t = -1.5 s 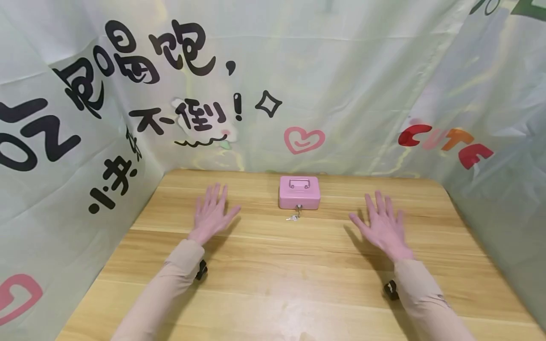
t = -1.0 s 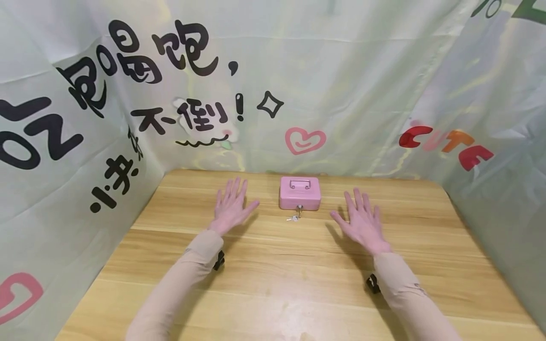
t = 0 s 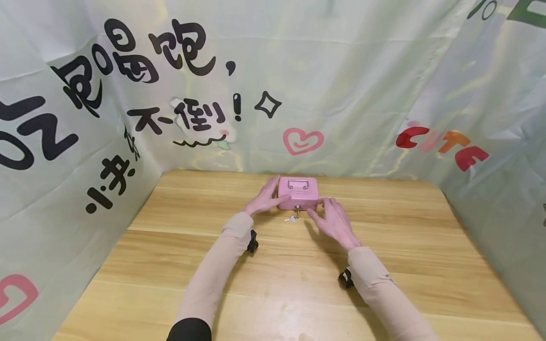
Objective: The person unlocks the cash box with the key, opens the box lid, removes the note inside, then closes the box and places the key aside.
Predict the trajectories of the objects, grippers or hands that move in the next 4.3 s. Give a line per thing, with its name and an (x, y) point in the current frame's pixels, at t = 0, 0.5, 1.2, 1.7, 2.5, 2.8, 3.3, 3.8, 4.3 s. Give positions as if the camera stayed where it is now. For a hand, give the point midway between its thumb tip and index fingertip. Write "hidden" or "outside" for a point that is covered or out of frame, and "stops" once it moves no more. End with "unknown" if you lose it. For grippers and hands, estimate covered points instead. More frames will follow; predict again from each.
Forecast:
pink metal cash box: (299, 193) (300, 196) (296, 206) (295, 209) (294, 212) (293, 215) stops
small silver keys on a ring: (293, 216) (298, 218) (298, 227) (297, 232) (291, 241) stops
left hand: (288, 185) (290, 191) (287, 202) (285, 205) (283, 208) (283, 209) (283, 211) (282, 216) (280, 215)
right hand: (319, 207) (313, 213) (307, 227) (307, 236) (310, 236) (318, 226) (314, 216) stops

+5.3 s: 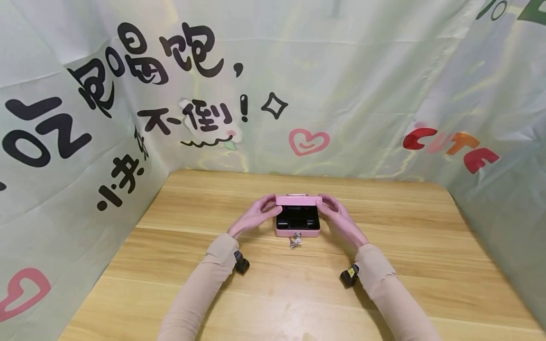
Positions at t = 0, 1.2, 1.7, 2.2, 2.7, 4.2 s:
left hand: (283, 203) (283, 214) stops
right hand: (324, 199) (323, 201) (317, 208) (306, 213) (300, 217) (299, 217)

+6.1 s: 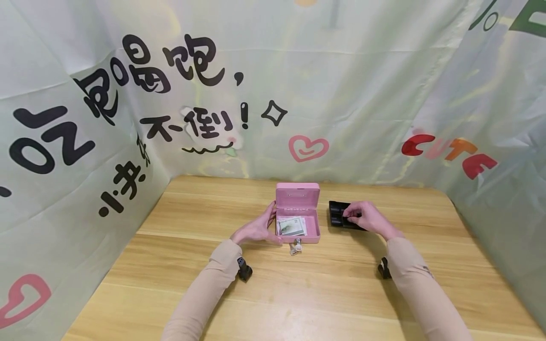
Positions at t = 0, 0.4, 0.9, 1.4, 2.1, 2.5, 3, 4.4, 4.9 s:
right hand: (352, 220) (352, 220) (351, 220) (347, 218) (311, 221) (301, 219) (296, 222) (299, 222) (303, 218)

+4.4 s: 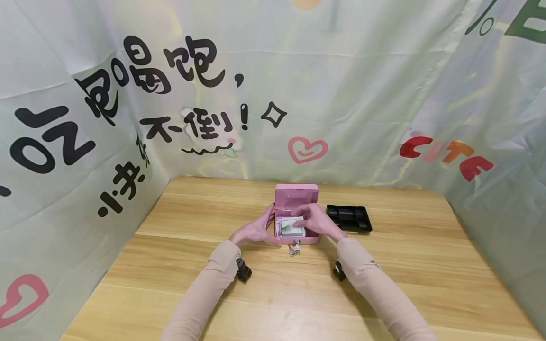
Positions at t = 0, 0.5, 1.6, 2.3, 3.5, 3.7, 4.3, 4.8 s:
folded green banknotes: (293, 226) (295, 224) (319, 227) (333, 240) (335, 245) stops
right hand: (298, 223) (302, 219) (327, 223) (341, 235) (341, 241) (341, 241) (343, 240) (346, 235)

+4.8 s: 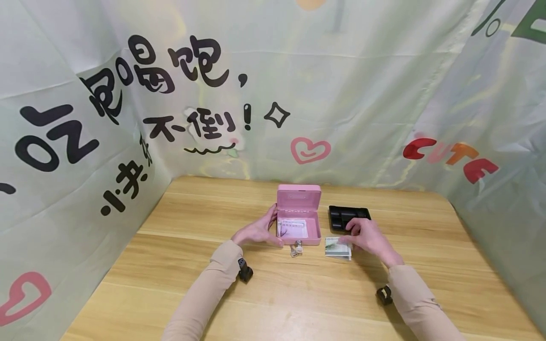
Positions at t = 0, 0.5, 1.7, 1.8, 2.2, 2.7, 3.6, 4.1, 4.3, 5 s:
folded purple banknotes: (293, 228) (293, 228) (293, 228) (293, 228) (292, 228) (292, 228) (299, 220) (310, 219) (314, 220) (336, 229)
right hand: (348, 236) (335, 221) (302, 224) (302, 223) (302, 224) (304, 226) (308, 213) (319, 211) (324, 212) (347, 221)

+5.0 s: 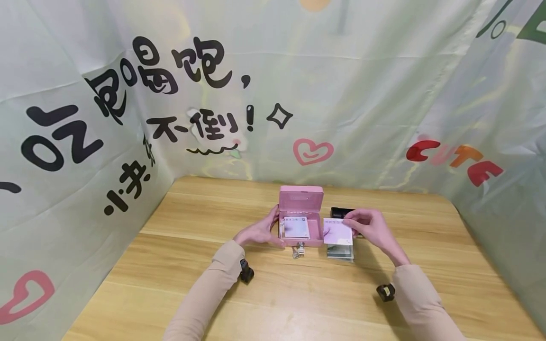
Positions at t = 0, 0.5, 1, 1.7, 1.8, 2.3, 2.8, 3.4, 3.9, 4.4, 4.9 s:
folded purple banknotes: (338, 231) (356, 236) (370, 245) (370, 250) stops
right hand: (350, 223) (369, 228) (383, 236) (381, 242) (380, 243) (379, 245) (380, 246) (381, 246) (382, 244) (376, 229) (352, 214)

